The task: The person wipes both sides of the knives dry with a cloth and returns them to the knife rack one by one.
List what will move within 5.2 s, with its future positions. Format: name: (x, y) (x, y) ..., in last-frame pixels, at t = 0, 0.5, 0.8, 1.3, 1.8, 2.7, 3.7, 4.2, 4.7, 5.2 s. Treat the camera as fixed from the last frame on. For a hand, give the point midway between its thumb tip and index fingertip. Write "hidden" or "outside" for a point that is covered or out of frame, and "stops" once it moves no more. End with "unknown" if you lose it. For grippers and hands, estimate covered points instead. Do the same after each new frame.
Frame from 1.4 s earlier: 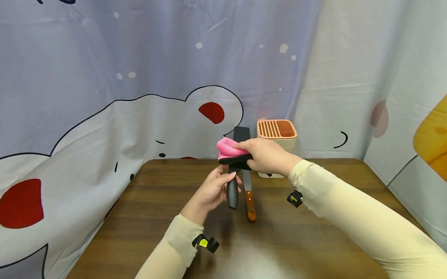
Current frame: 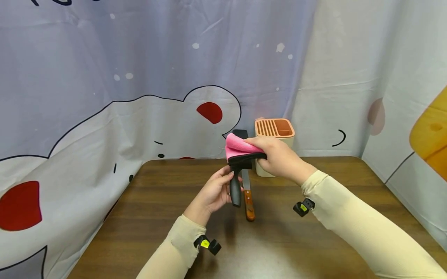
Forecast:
black cleaver knife: (239, 165) (238, 153) (238, 152) (237, 154) (236, 161) (237, 150) (236, 161) (234, 162) (244, 148) (245, 157)
pink cloth with black edge: (241, 150) (233, 163) (234, 164) (237, 172) (238, 187) (244, 165) (237, 184) (238, 196) (251, 165) (242, 173)
right hand: (249, 150) (243, 166) (242, 166) (245, 175) (247, 190) (253, 165) (244, 186) (246, 194) (260, 167) (250, 176)

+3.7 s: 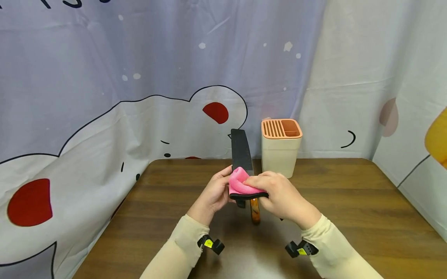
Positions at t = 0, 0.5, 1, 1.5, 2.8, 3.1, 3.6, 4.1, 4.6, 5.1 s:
black cleaver knife: (241, 161) (240, 163) (249, 149) (251, 157) (234, 163) (233, 164) (234, 165) (231, 164) (226, 161) (224, 161)
pink cloth with black edge: (242, 185) (243, 197) (256, 166) (248, 174) (252, 198) (255, 196) (256, 195) stops
left hand: (239, 169) (237, 168) (246, 173) (248, 174) (230, 168) (228, 167) (229, 173) (233, 170) stops
right hand: (249, 187) (251, 196) (265, 168) (256, 177) (261, 192) (264, 190) (266, 189) stops

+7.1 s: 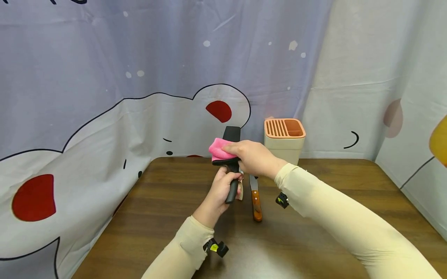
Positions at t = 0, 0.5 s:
black cleaver knife: (231, 164) (231, 145)

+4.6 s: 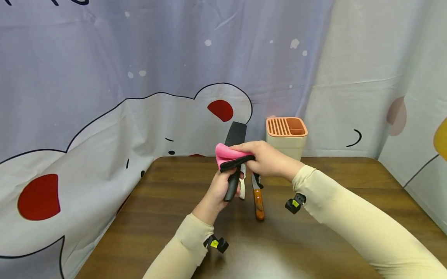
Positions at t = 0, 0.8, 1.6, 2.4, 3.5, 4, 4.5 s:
black cleaver knife: (235, 143) (230, 148) (236, 157) (233, 159) (237, 156) (233, 160) (229, 160)
pink cloth with black edge: (230, 157) (237, 164) (241, 179) (245, 193) (242, 176) (238, 189) (238, 199)
right hand: (237, 154) (241, 167) (249, 181) (252, 188) (249, 178) (245, 189) (245, 194)

